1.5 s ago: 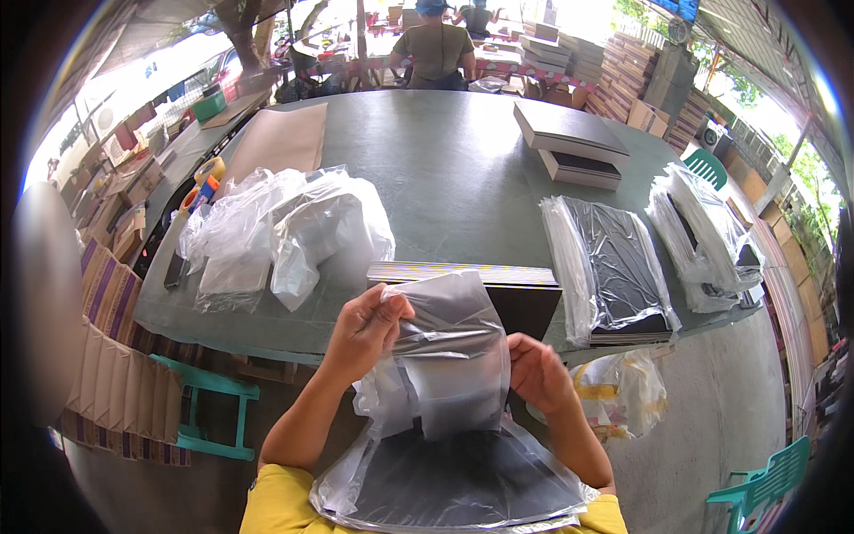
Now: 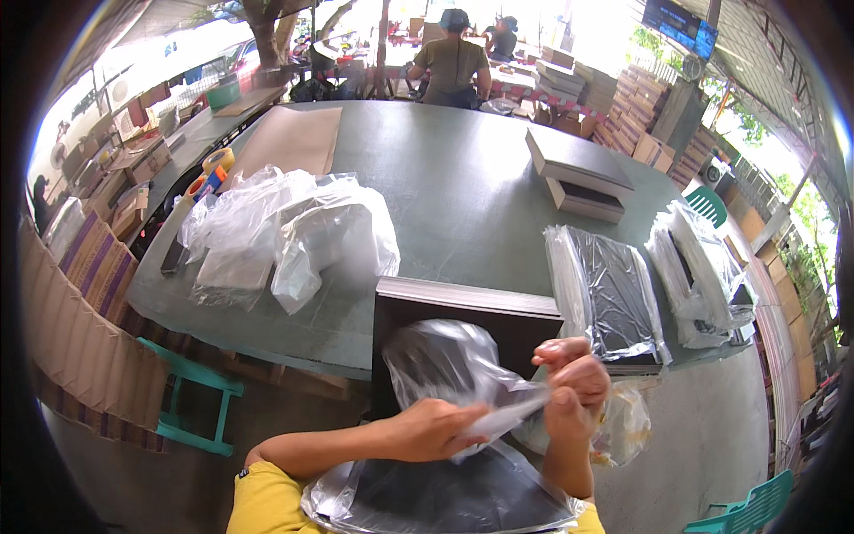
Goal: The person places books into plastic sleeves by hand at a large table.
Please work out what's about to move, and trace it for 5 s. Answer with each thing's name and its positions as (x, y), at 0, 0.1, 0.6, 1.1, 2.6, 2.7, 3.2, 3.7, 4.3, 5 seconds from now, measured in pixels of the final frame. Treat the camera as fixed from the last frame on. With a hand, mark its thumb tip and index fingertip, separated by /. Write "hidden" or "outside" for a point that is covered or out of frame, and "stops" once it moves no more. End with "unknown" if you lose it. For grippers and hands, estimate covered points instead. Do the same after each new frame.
clear plastic sleeve: (456, 380) (487, 403) (463, 426) (450, 441) (464, 345) (468, 355) (465, 369) (463, 431) (455, 405) (447, 452)
black and white board: (467, 350) (467, 350) (467, 350) (467, 350) (467, 350) (467, 350) (458, 399) (459, 438) (452, 411) (444, 453)
left hand: (480, 440)/(486, 414) (470, 434)/(478, 415) (462, 400)/(467, 408) (443, 439)/(429, 452) (350, 325)/(382, 285) (353, 335)/(390, 294) (349, 361)/(375, 351) (354, 420)/(367, 417) unknown
right hand: (538, 411)/(537, 375) (512, 430)/(522, 366) (481, 467)/(468, 467) (483, 471)/(480, 454) (573, 360)/(566, 316) (575, 369)/(564, 323) (581, 368)/(581, 356) (510, 429)/(498, 433) (490, 422)/(495, 425) (502, 425)/(505, 429)

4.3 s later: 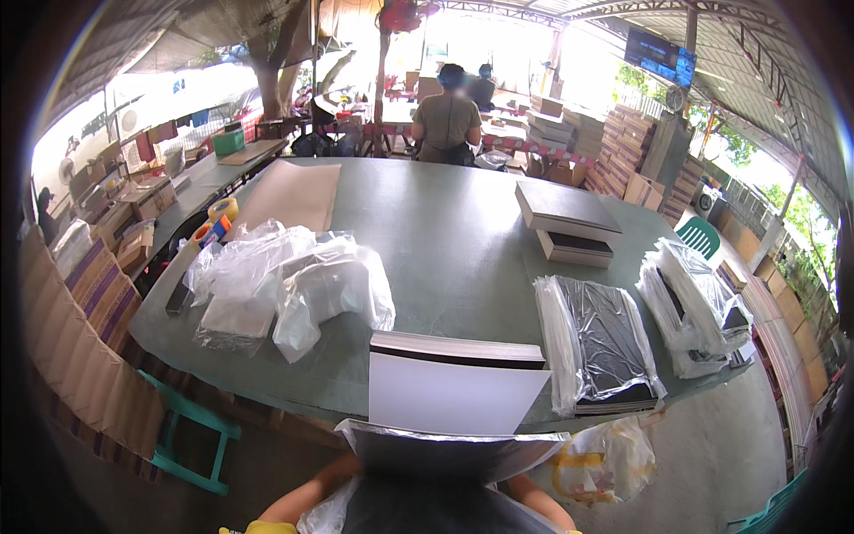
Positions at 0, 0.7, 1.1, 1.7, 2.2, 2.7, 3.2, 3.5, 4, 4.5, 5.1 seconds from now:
clear plastic sleeve: (451, 451) (443, 497) (445, 493) (449, 494) (450, 496) (456, 503) (408, 507) stops
black and white board: (447, 457) (441, 497) (442, 493) (446, 494) (448, 496) (454, 503) (418, 506) stops
clear plastic sleeve: hidden hidden hidden hidden hidden hidden (330, 289) (334, 287) (347, 271) (304, 324) (420, 413)
right hand: (486, 467)/(491, 470) (498, 469)/(502, 473) (498, 468)/(502, 472) (502, 468)/(505, 473) (502, 468)/(506, 473) (538, 472)/(512, 482) outside/(435, 531) outside/(429, 521) outside/(428, 519) (444, 511)/(428, 500) (468, 424)/(451, 411)

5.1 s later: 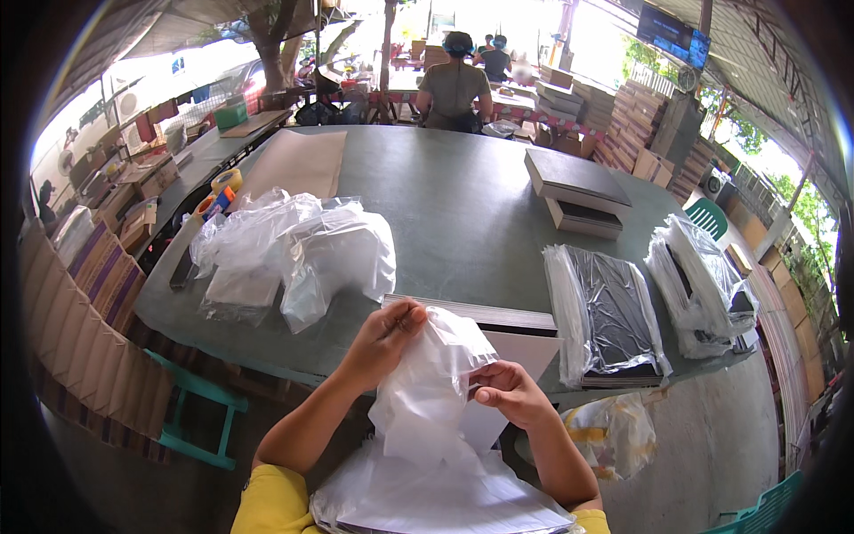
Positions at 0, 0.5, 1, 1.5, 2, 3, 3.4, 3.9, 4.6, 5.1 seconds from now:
clear plastic sleeve: (430, 380) (423, 392) (394, 383) (389, 349) (404, 373) (361, 346) (435, 388) (456, 424) (431, 444) (449, 419)
left hand: (419, 315)/(426, 324) (412, 365)/(414, 345) (365, 327)/(367, 319) (424, 415)/(427, 356) (265, 370)/(274, 370) (388, 394)/(380, 367) (446, 403)/(443, 390) (377, 425)/(390, 420) (382, 453)/(378, 452) (371, 465)/(363, 457)
right hand: (479, 393)/(461, 379) (466, 382)/(464, 378) (448, 403)/(435, 403) (426, 404)/(416, 396) (519, 342)/(502, 348) (449, 396)/(457, 396) (479, 402)/(475, 380) (565, 417)/(533, 438) (485, 470)/(499, 470) (538, 401)/(529, 384)

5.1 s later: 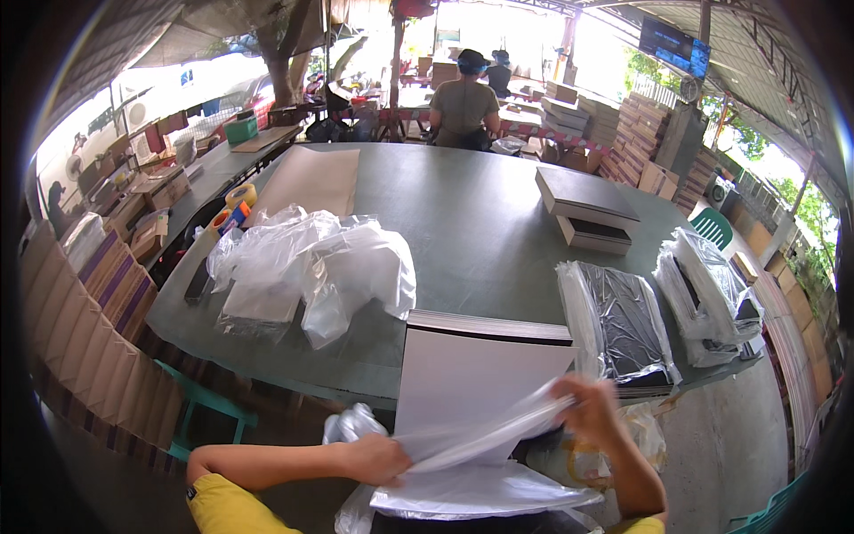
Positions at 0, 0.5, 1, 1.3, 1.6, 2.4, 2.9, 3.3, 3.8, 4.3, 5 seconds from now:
clear plastic sleeve: (478, 430) (493, 376) (494, 384) (481, 484) (468, 492) (454, 495) (492, 484) stops
black and white board: (474, 387) (479, 397) (482, 414) (478, 490) (465, 494) (454, 496) (492, 485) stops
clear plastic sleeve: hidden (368, 420) (368, 420) (368, 420) (368, 420) (368, 420) (479, 385) (469, 402) (483, 415) (476, 431) (469, 411)
left hand: (397, 476)/(389, 469) (387, 367)/(414, 326) (390, 393)/(406, 368) (380, 454)/(395, 454) (386, 451)/(392, 446) (434, 469)/(440, 466) (493, 394)/(475, 333) (458, 367)/(452, 360) (499, 415)/(501, 390) (456, 392)/(451, 374) (450, 405)/(446, 400)
right hand: (561, 411)/(552, 395) (599, 389)/(584, 357) (602, 406)/(596, 390) (527, 467)/(518, 464) (506, 462)/(507, 460) (475, 483)/(466, 478) (495, 398)/(488, 390) (504, 447)/(493, 432) (508, 403)/(501, 403) (501, 404)/(504, 407) (514, 416)/(516, 419)

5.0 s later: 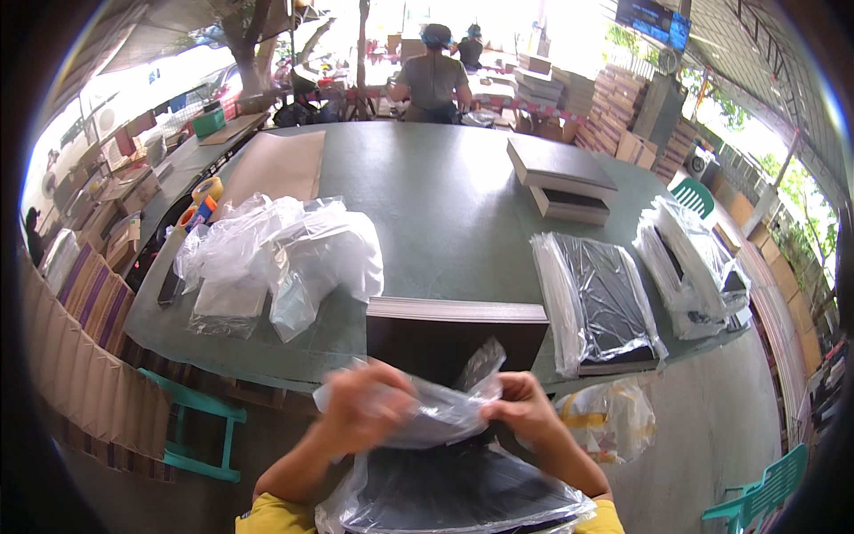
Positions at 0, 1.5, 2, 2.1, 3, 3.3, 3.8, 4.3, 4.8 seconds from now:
clear plastic sleeve: (430, 405) (458, 434) (485, 413) (480, 399) (494, 392) (426, 366) (449, 373) (450, 440) (450, 460)
black and white board: (451, 352) (451, 352) (451, 352) (451, 352) (451, 352) (451, 352) (445, 404) (448, 452) (447, 461)
clear plastic sleeve: hidden (325, 386) (332, 374) (329, 371) (319, 379) (340, 431) stops
left hand: (406, 401)/(403, 394) (434, 445)/(447, 436) (409, 445)/(395, 440) (396, 437)/(390, 433) (396, 469)/(388, 460) (317, 349)/(319, 326) (351, 368)/(364, 327) (335, 439)/(357, 405) (356, 452)/(358, 447)
right hand: (481, 405)/(483, 408) (540, 407)/(512, 410) (528, 418)/(525, 399) (534, 420)/(532, 401) (584, 338)/(593, 315) (537, 359)/(531, 341) (563, 373)/(554, 345) (566, 427)/(554, 416) (483, 446)/(485, 442)

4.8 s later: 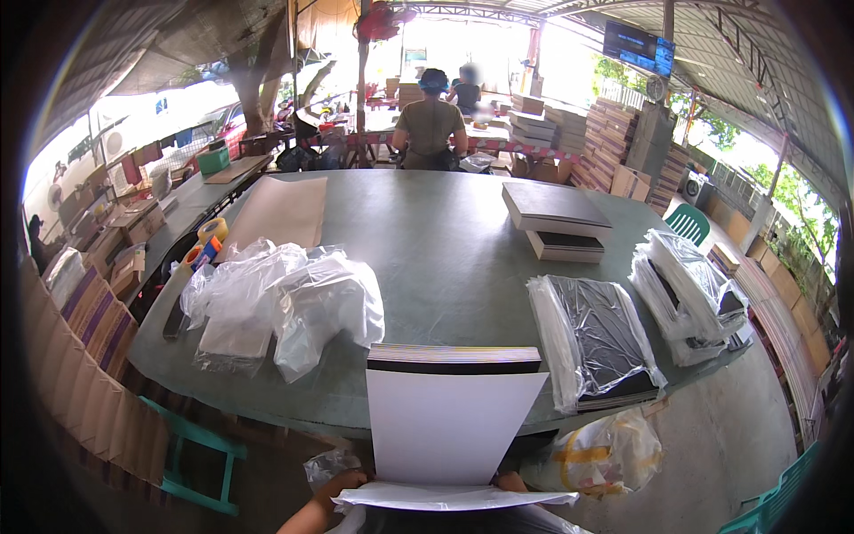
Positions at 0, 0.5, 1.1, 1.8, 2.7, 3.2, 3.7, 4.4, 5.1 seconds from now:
clear plastic sleeve: (454, 498) (464, 455) (436, 501) (439, 505) (436, 504) outside stops
black and white board: (451, 499) (459, 461) (434, 502) (439, 505) (435, 504) outside stops
clear plastic sleeve: (331, 469) (331, 469) (331, 469) (331, 469) (331, 469) (331, 469) (331, 469) (331, 469) (454, 424)
left hand: (359, 490)/(362, 485) (369, 480)/(361, 483) (351, 530)/(378, 533) (383, 488)/(387, 486) outside (410, 516)/(419, 515) (409, 508)/(416, 506) (403, 515)/(410, 511) (442, 417)/(440, 386)
right hand: (488, 484)/(490, 481) (553, 440)/(538, 432) outside (490, 490)/(487, 482) (501, 510)/(477, 521) outside/(510, 533) outside outside (459, 436)/(454, 421)

